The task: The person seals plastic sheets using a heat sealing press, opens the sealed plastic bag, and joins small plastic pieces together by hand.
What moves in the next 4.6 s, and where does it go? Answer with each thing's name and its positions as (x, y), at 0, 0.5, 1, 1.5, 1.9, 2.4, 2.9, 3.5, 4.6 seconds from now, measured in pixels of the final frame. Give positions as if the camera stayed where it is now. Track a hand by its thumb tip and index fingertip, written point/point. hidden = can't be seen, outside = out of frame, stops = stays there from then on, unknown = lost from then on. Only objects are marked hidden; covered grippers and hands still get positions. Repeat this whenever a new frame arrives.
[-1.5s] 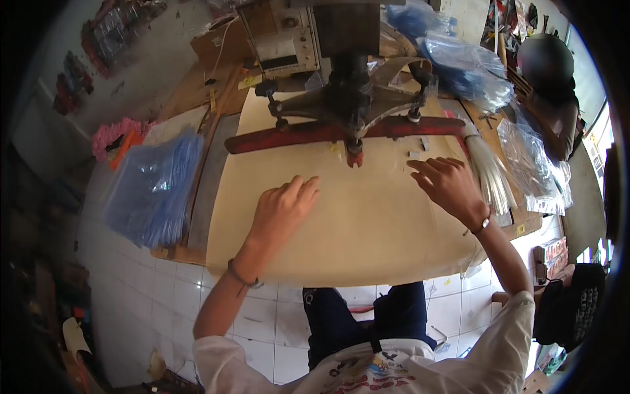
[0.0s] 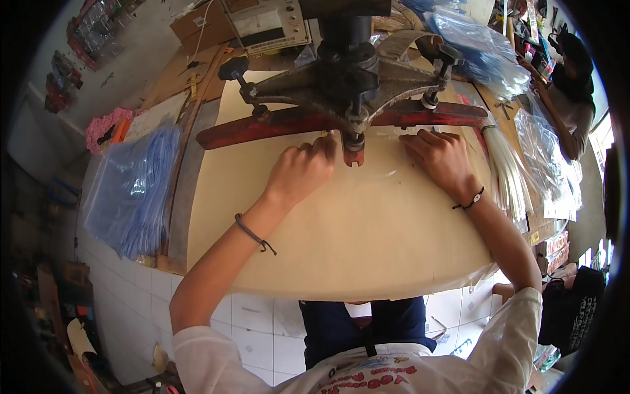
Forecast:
clear plastic bag: (366, 143) (364, 143) (360, 143) (353, 143) (346, 145) (337, 146) (330, 161) (338, 167) (308, 247)
left hand: (314, 153)/(318, 146) (312, 152)/(314, 140) (303, 158)/(308, 143) (300, 151)/(301, 139) (296, 150)/(296, 141) (286, 154)/(284, 146) (301, 211)/(300, 204) (285, 191)/(284, 170) (331, 257)/(323, 237)
right hand: (412, 147)/(408, 141) (411, 149)/(405, 141) (411, 149)/(409, 142) (399, 144)/(403, 142) (394, 142)/(400, 141) (387, 149)/(394, 147) (397, 161)/(403, 160) (410, 159)/(411, 149) (408, 181)/(401, 179)

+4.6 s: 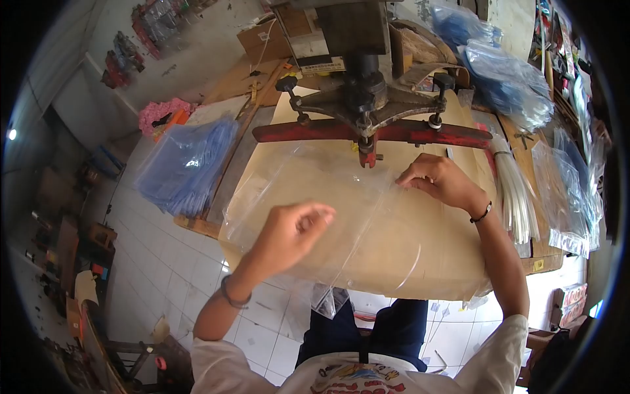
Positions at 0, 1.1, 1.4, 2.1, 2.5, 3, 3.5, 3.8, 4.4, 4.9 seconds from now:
clear plastic bag: (320, 222) (322, 220) (318, 214) (318, 214) (326, 225) (345, 218) (347, 203) stops
left hand: (333, 227)/(332, 213) (300, 173)/(304, 159) (296, 174)/(302, 145) (296, 175)/(302, 143) (319, 192)/(321, 185) (392, 279)/(422, 249) (387, 280)/(416, 252) (384, 280)/(414, 254) (389, 277)/(417, 250) (390, 279)/(417, 248)
right hand: (409, 185)/(404, 183) (387, 213)/(396, 179) (386, 216)/(398, 183) (386, 216)/(399, 183) (385, 210)/(393, 179) (414, 195)/(411, 182) (403, 223)/(392, 207) (398, 221)/(389, 206) stops

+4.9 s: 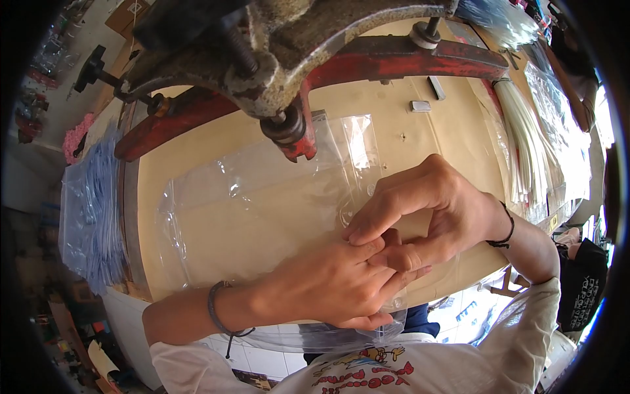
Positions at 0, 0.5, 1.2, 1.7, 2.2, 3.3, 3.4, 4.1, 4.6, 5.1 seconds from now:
clear plastic bag: (281, 231) (280, 232) (282, 231) (282, 232) (281, 232) (286, 289) (287, 301) (346, 343) (353, 347) (347, 327)
left hand: (390, 317)/(421, 262) (384, 314)/(408, 266) (384, 313)/(409, 272) (389, 312)/(424, 268) (388, 312)/(425, 268) (403, 260)/(412, 237) (388, 242)/(399, 222) (316, 295)/(284, 243) (260, 342)/(244, 309) (232, 311)/(211, 269)
right hand: (385, 259)/(365, 240) (383, 265)/(364, 243) (377, 268)/(363, 245) (377, 264)/(364, 244) (375, 267)/(364, 243) (439, 281)/(454, 221) (414, 313)/(448, 249) (438, 315)/(465, 284) (473, 307)/(500, 272) (473, 260)/(475, 233)

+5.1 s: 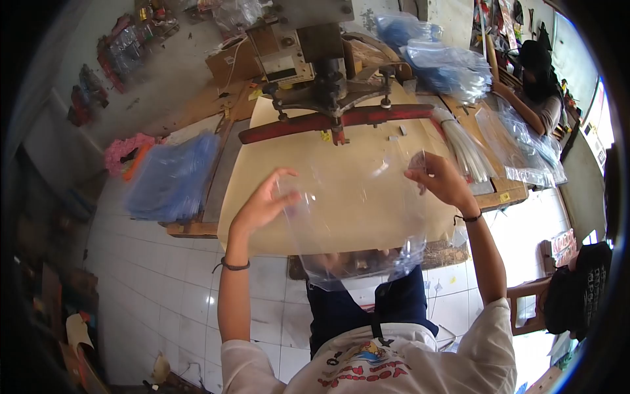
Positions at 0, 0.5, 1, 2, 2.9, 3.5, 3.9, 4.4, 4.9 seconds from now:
clear plastic bag: (354, 217) (338, 181) (345, 192) (261, 158) (296, 216) (289, 215) (286, 209) (292, 189) (330, 162)
left hand: (299, 196)/(296, 177) (236, 176)/(223, 154) (256, 182)/(251, 179) (126, 179)/(84, 135) (261, 295)/(292, 269) (285, 273)/(279, 258) (292, 268)/(277, 251) (256, 215)/(249, 207) (285, 170)/(279, 165)
right hand: (407, 173)/(411, 171) (433, 138)/(451, 129) (429, 142)/(436, 131) (377, 106)/(374, 83) (376, 213)/(363, 202) (355, 194)/(354, 176) (346, 180)/(345, 170) (347, 160)/(345, 152) (383, 142)/(383, 135)

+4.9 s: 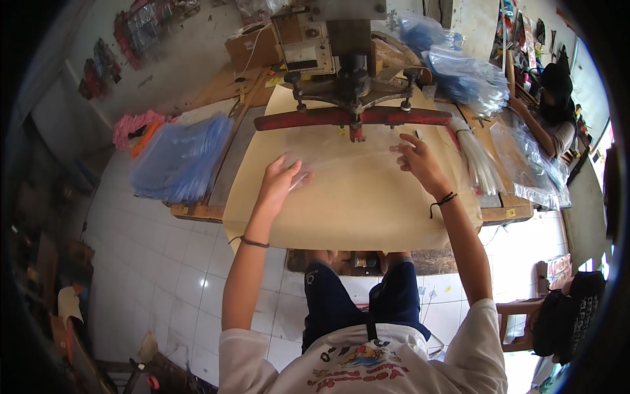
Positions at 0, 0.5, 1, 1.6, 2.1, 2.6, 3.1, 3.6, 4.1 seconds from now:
clear plastic bag: (345, 158) (366, 146) (365, 144) (368, 136) stops
left hand: (299, 161)/(292, 155) (327, 175)/(317, 149) (318, 162)/(323, 145) (321, 147)/(328, 134) (323, 140)/(330, 127) (329, 140)/(328, 129) (328, 141)/(330, 136) (326, 145)/(334, 130) (335, 142)/(341, 130)
right hand: (400, 144)/(399, 137) (411, 148)/(419, 138) (405, 162)/(409, 138) (413, 145)/(411, 133) (416, 143)/(411, 129) (411, 143)/(407, 129) (408, 140)/(406, 132) (413, 143)/(406, 128) (416, 142)/(407, 125)

